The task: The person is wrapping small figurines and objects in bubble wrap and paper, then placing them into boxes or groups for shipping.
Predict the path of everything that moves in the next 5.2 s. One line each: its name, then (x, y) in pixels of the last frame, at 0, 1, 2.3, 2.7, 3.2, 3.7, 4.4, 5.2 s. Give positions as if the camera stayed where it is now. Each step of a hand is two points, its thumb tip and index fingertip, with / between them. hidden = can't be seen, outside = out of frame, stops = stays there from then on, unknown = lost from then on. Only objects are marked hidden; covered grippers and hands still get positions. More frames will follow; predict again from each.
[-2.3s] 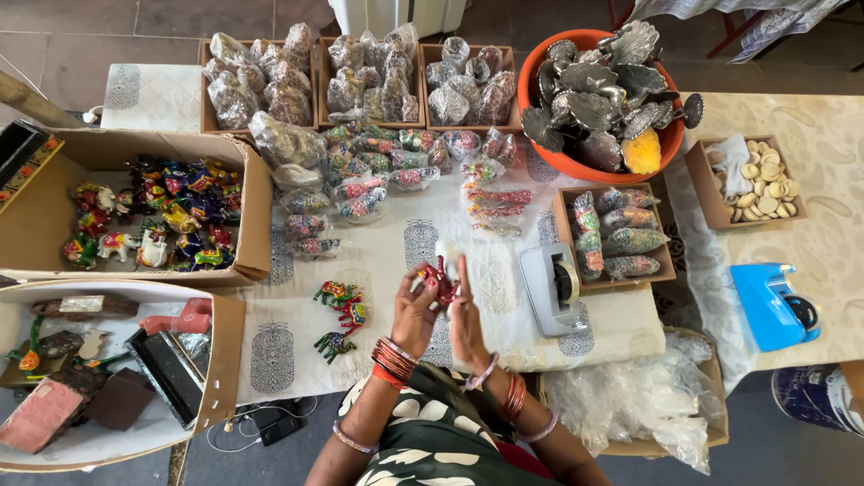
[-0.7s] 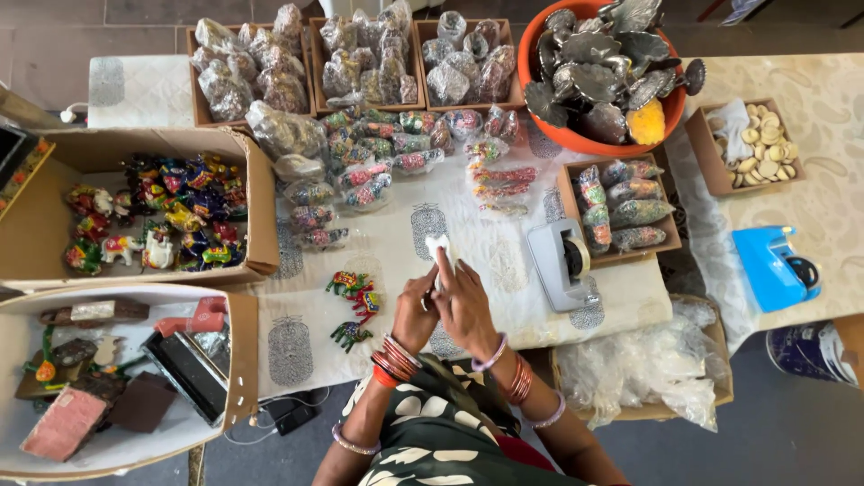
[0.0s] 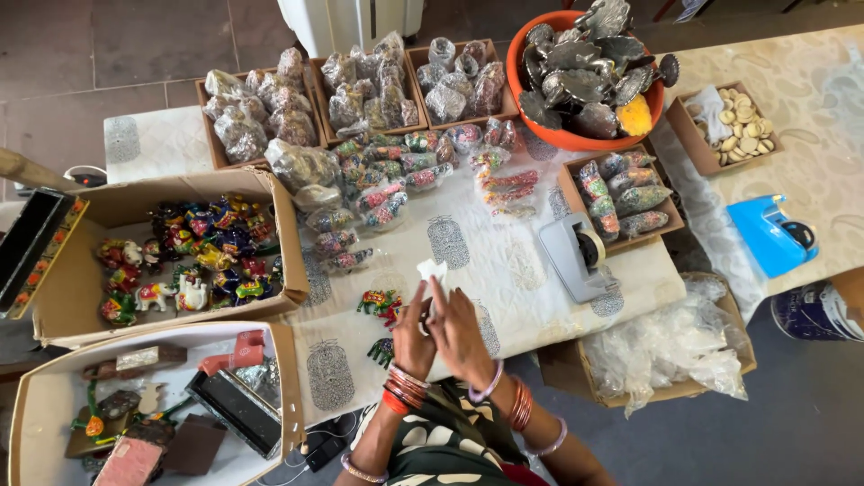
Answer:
small red painted animal figurine: (424, 316) (458, 280) (487, 278) (483, 273) (478, 273) (471, 277) (484, 270) (470, 283)
folded white cloth: (432, 273) (467, 238) (508, 243) (508, 249) (496, 244) (496, 253) (486, 248) (488, 245)
left hand: (437, 315)/(419, 282) (465, 283)/(444, 251) (488, 284)/(477, 253) (482, 283)/(470, 245) (481, 276)/(465, 242) (472, 279)/(457, 243) (477, 274)/(461, 251) (471, 279)/(474, 262)
right hand: (428, 317)/(436, 275) (469, 286)/(474, 246) (512, 283)/(507, 247) (507, 295)/(505, 256) (496, 293)/(493, 254) (492, 300)/(491, 260) (524, 257)/(489, 245) (500, 281)/(488, 248)

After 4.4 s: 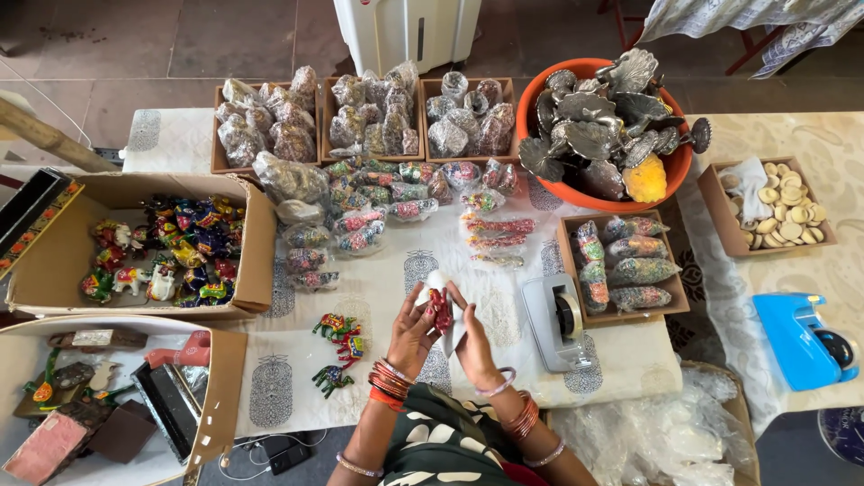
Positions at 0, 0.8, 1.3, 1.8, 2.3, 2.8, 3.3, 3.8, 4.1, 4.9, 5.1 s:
small red painted animal figurine: (440, 309) (429, 319) (423, 320) (423, 320) (427, 324) (427, 329) (424, 333) (418, 333) (417, 328) (410, 312) (406, 301)
folded white cloth: (440, 288) (435, 285) (431, 294) (435, 293) (435, 293) (430, 294) (431, 313) (424, 322) (427, 329) (423, 309) (423, 310)
left hand: (429, 312)/(421, 285) (431, 316)/(438, 299) (424, 320)/(427, 301) (427, 320)/(436, 303) (428, 318)/(436, 308) (426, 320)/(434, 309) (418, 322)/(426, 303) (408, 322)/(419, 312) (405, 317)/(418, 312) (406, 312)/(409, 306) (397, 308)/(399, 299)
right hand: (475, 304)/(447, 285) (436, 326)/(438, 288) (435, 346)/(432, 304) (436, 342)/(431, 300) (430, 337)/(432, 293) (427, 338)/(431, 292) (445, 349)/(440, 312) (425, 363)/(425, 322) (436, 364)/(435, 326) (426, 344)/(430, 307) (427, 347)/(433, 311)

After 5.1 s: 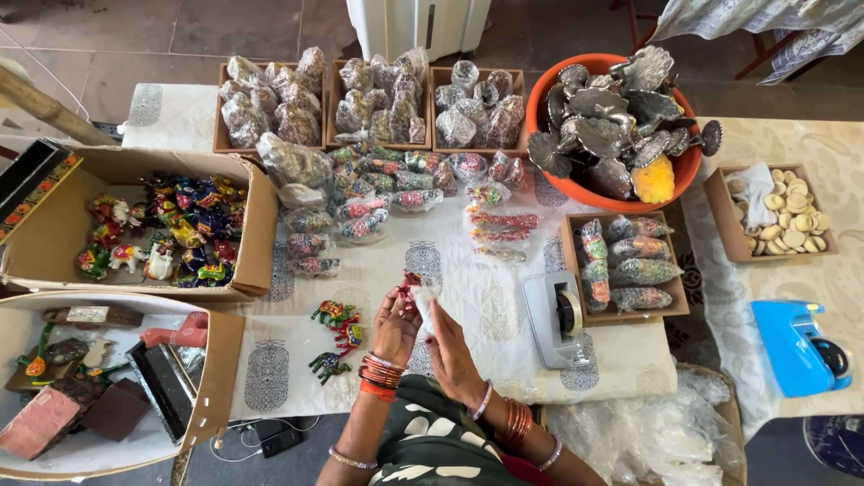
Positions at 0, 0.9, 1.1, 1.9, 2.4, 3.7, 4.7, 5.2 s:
small red painted animal figurine: (408, 293) (424, 302) (421, 306) (446, 314) (444, 318) (423, 319) (437, 314) (441, 321)
folded white cloth: (425, 302) (432, 276) (431, 287) (443, 275) (443, 271) (432, 301) (437, 281) (437, 281)
left hand: (399, 299)/(401, 290) (423, 306)/(425, 292) (419, 305)/(420, 293) (441, 311)/(445, 300) (441, 313)/(445, 303) (422, 309)/(424, 292) (430, 308)/(437, 301) (436, 314)/(444, 309)
right hand: (427, 339)/(436, 304) (440, 309)/(446, 276) (433, 326)/(439, 291) (463, 295)/(455, 275) (460, 297)/(453, 267) (442, 331)/(447, 298) (449, 308)/(450, 276) (454, 305)/(452, 278)

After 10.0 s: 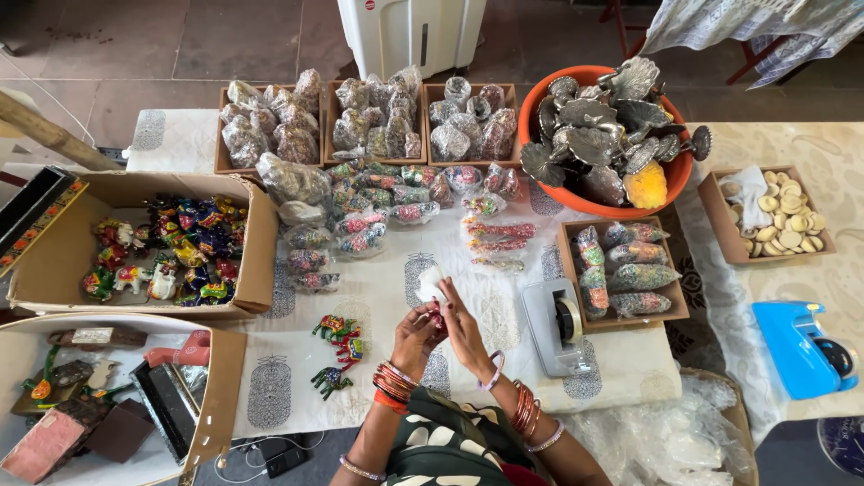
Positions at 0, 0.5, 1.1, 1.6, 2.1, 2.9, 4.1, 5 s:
small red painted animal figurine: (436, 320) (436, 319) (429, 310) (431, 310) (438, 314) (414, 301) (434, 312) (444, 325)
folded white cloth: (431, 283) (432, 283) (432, 284) (433, 285) (439, 282) (431, 299) (441, 279) (452, 283)
left hand: (434, 321)/(434, 306) (435, 322)/(437, 306) (427, 316)/(428, 301) (431, 317)/(432, 303) (435, 319)/(436, 305) (417, 314)/(413, 300) (441, 324)/(438, 306) (439, 334)/(444, 319)
right hand: (447, 305)/(444, 280) (445, 304)/(444, 278) (444, 312)/(443, 286) (446, 310)/(444, 283) (450, 308)/(446, 282) (431, 341)/(435, 308) (449, 314)/(449, 285) (494, 278)/(468, 272)

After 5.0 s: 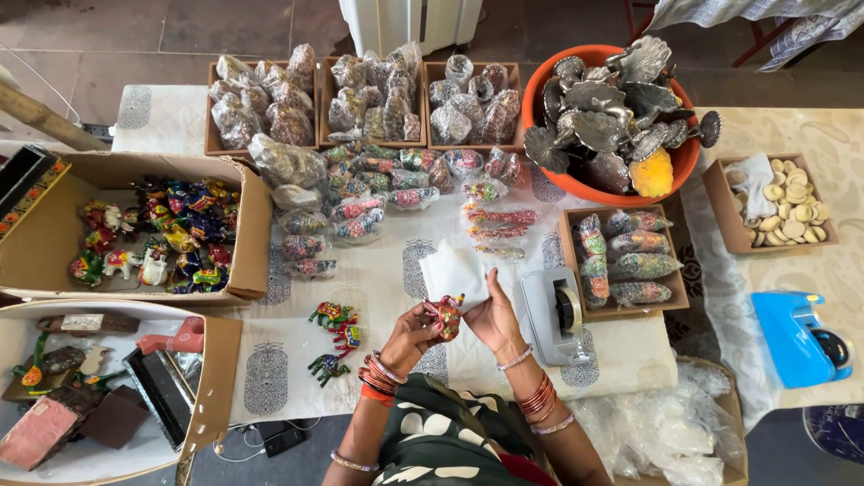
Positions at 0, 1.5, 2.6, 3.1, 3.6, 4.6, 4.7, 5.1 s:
small red painted animal figurine: (444, 316) (400, 298) (399, 307) (404, 297) (400, 297) (420, 330) stops
folded white cloth: (454, 274) (428, 340) (478, 336) stops
clear bubble wrap sheet: hidden hidden (599, 426) (599, 426) (568, 427) (750, 424) (755, 423) (647, 296)
small crumpled plastic wrap piece: hidden hidden hidden hidden hidden (816, 462) (852, 455) (854, 384)
left hand: (439, 324)/(444, 310) (405, 311)/(395, 297) (394, 313)/(380, 293) (399, 318)/(391, 291) (413, 327)/(409, 305) (676, 383)/(688, 352) (669, 346)/(680, 337) (593, 224)/(598, 217)
right hand: (496, 269)/(469, 262) (443, 331)/(432, 331) (543, 441)/(555, 435) (619, 417)/(663, 418) (577, 461)/(576, 452) outside/(813, 475) outside/(852, 466) (836, 398)/outside

